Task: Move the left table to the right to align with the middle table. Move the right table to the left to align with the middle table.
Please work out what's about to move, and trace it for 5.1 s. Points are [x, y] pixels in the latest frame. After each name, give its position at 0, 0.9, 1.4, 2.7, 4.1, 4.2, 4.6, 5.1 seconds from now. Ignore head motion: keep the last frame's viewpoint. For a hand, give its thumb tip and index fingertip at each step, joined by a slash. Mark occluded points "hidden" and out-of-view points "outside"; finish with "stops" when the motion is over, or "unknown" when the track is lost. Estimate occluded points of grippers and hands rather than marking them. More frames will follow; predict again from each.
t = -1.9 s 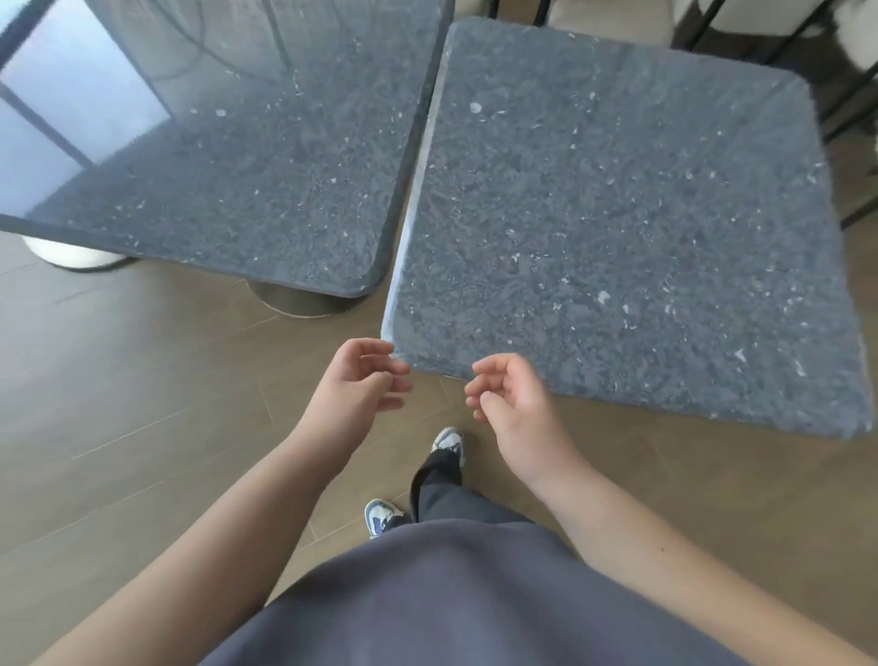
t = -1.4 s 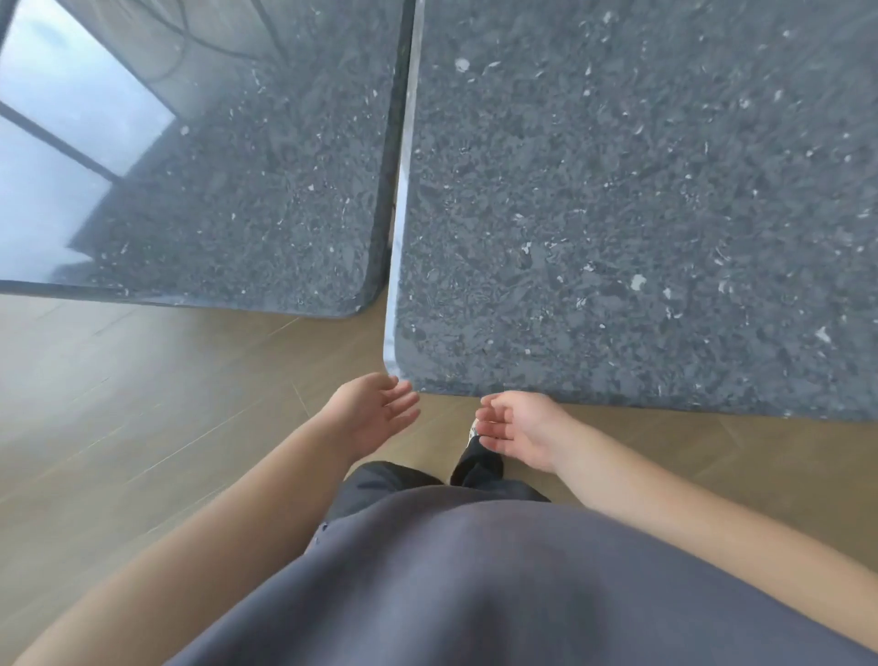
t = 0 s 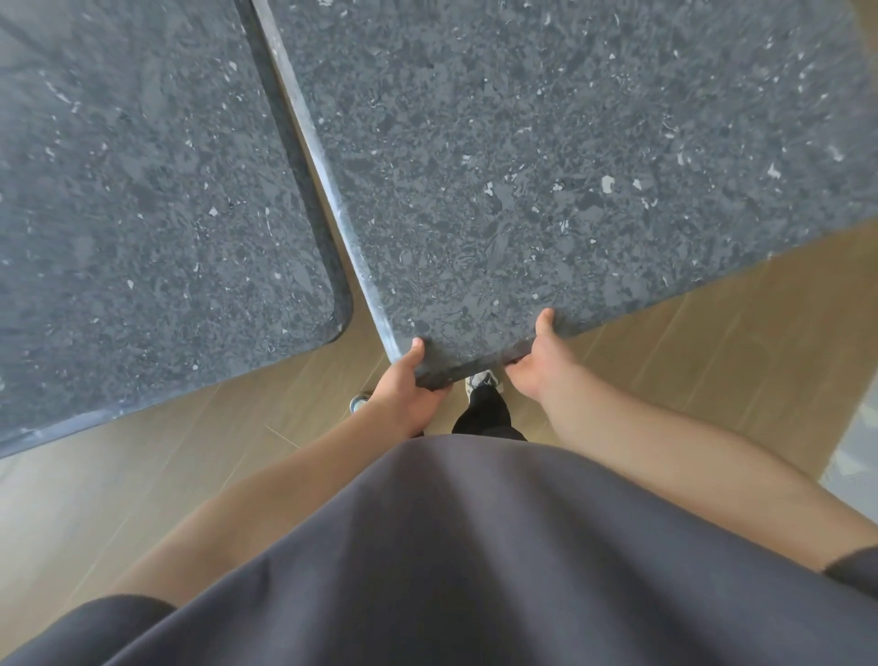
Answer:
dark speckled square table: [549, 96] [554, 94] [567, 67] [557, 35] stops
left hand: [427, 337]/[434, 345] [413, 338]/[421, 345] [390, 361]/[411, 368] unknown
right hand: [543, 305]/[516, 326] [531, 302]/[499, 323] [519, 337]/[508, 347] unknown

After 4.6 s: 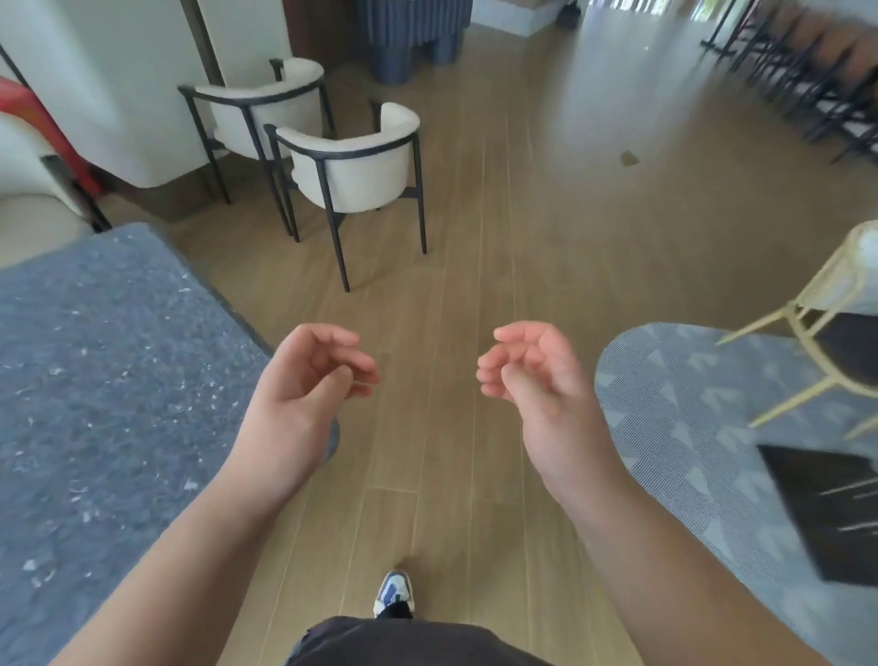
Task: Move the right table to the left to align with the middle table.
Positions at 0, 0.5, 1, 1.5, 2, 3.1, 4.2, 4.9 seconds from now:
left hand: [335, 373]/[355, 347] [341, 219]/[354, 192] [404, 127]/[406, 111] [313, 130]/[315, 107] [156, 84]/[152, 65] [37, 22]/[30, 10] outside outside
right hand: [508, 370]/[494, 339] [477, 204]/[467, 182] [496, 120]/[485, 107] [396, 88]/[384, 78] [234, 47]/[219, 38] [96, 6]/outside outside outside

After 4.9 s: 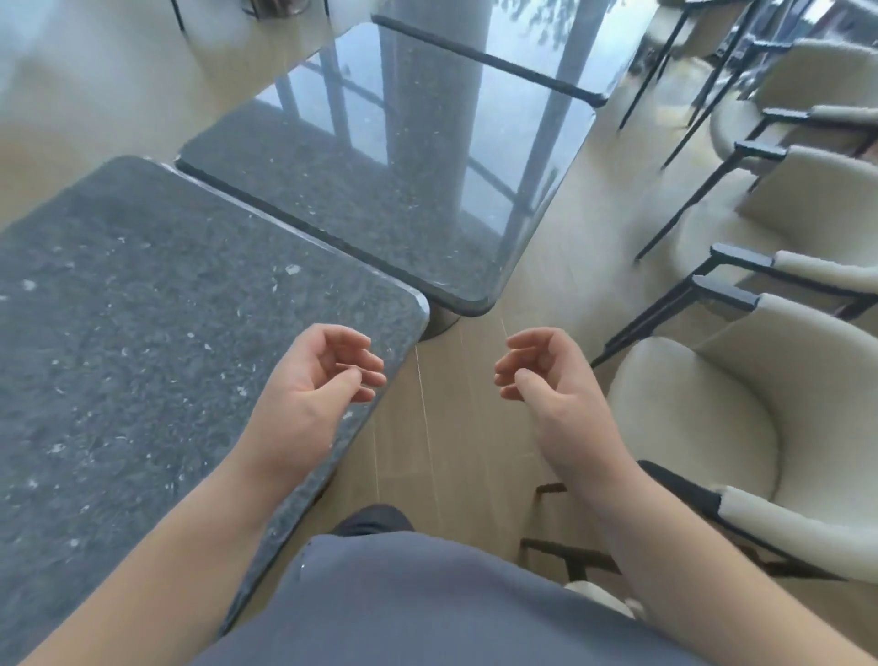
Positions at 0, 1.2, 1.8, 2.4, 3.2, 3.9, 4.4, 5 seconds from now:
dark speckled square table: [137, 371] [137, 371] [137, 371] [137, 371] [140, 397] [137, 394] [125, 387] [135, 393]
left hand: [354, 371]/[365, 348] [271, 308]/[270, 286] [358, 380]/[350, 366] [366, 475]/[359, 460] [302, 448]/[334, 452] [291, 449]/[315, 444] [294, 449]/[316, 440] [320, 466]/[337, 459]
right hand: [525, 378]/[510, 349] [372, 244]/[348, 241] [413, 307]/[402, 307] [437, 363]/[427, 369] [395, 321]/[392, 345] [387, 317]/[386, 340] [387, 320]/[386, 341] [410, 331]/[406, 350]

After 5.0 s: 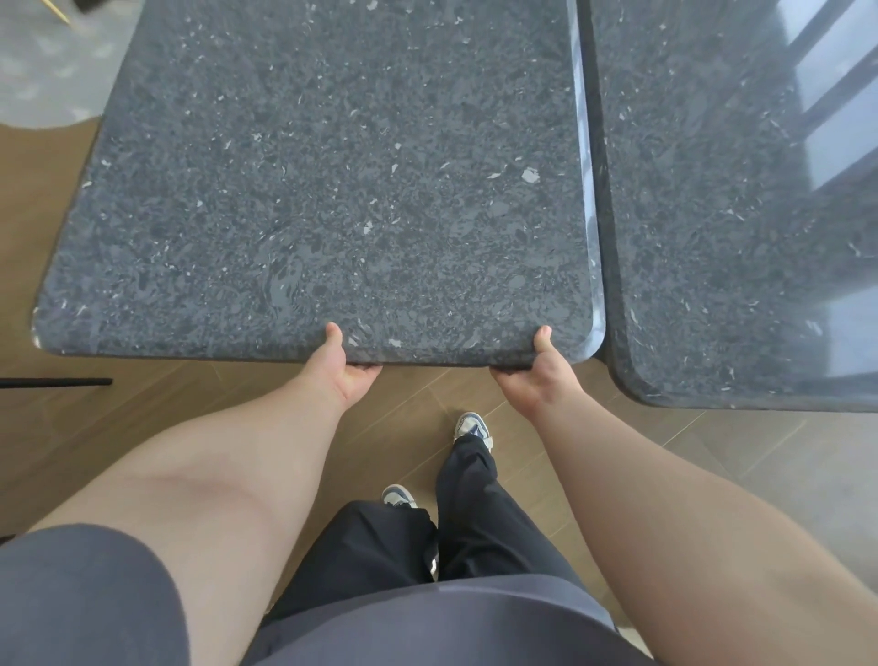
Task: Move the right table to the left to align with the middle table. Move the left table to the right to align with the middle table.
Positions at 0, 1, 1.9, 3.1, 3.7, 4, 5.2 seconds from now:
dark speckled square table: [343, 137] [339, 180] [351, 178] [404, 178] stops
left hand: [336, 317]/[362, 331] [335, 387]/[359, 395] [302, 407]/[324, 418] outside outside outside outside
right hand: [533, 320]/[513, 330] [541, 389]/[520, 397] [512, 415]/[527, 417] [23, 235]/outside outside outside outside

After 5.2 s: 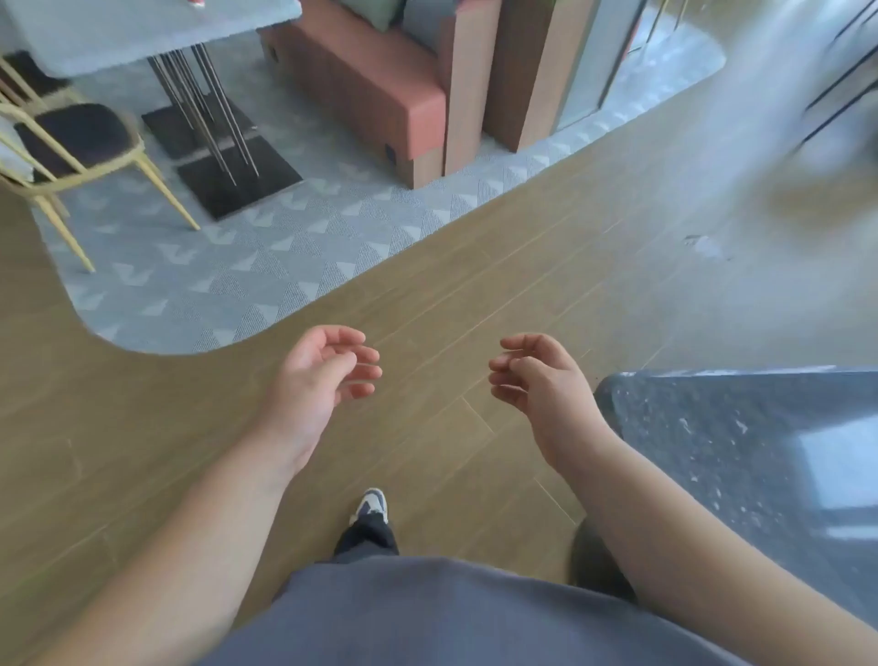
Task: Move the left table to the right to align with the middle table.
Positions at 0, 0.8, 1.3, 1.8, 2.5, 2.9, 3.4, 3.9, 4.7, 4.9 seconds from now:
dark speckled square table: [775, 494] [775, 494] [775, 494] [775, 494] [775, 494] [775, 494] [775, 494] [775, 494] outside outside
left hand: [346, 362]/[361, 346] [532, 138]/[549, 131] [616, 84]/[632, 78] [713, 61]/[729, 59] outside outside outside outside outside outside
right hand: [518, 371]/[502, 348] [619, 205]/[615, 186] [702, 130]/[699, 114] [759, 111]/[763, 100] outside outside outside outside outside/[871, 399] outside/[871, 394]

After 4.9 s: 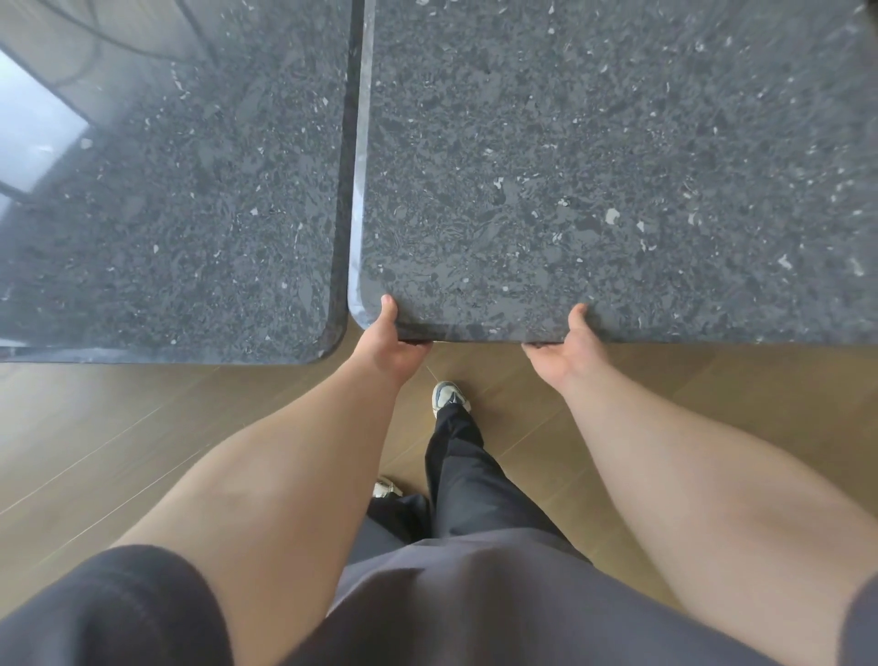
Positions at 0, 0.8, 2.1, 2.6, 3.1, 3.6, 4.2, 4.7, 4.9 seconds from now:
dark speckled square table: [610, 110] [602, 124] [619, 149] [613, 138] [575, 143] [512, 110] stops
left hand: [397, 292]/[413, 308] [393, 295]/[414, 308] [393, 328]/[413, 337] [404, 344]/[419, 347] [400, 398]/[405, 362] [357, 406]/[365, 395] [278, 384]/[284, 384] [255, 369]/[271, 374] [256, 376]/[270, 375]
right hand: [574, 297]/[545, 310] [567, 307]/[546, 314] [572, 340]/[553, 347] [575, 348]/[551, 352] [568, 345]/[548, 344] [461, 366]/[452, 362] [430, 357]/[423, 360] [391, 363]/[392, 370] [389, 364]/[388, 373]

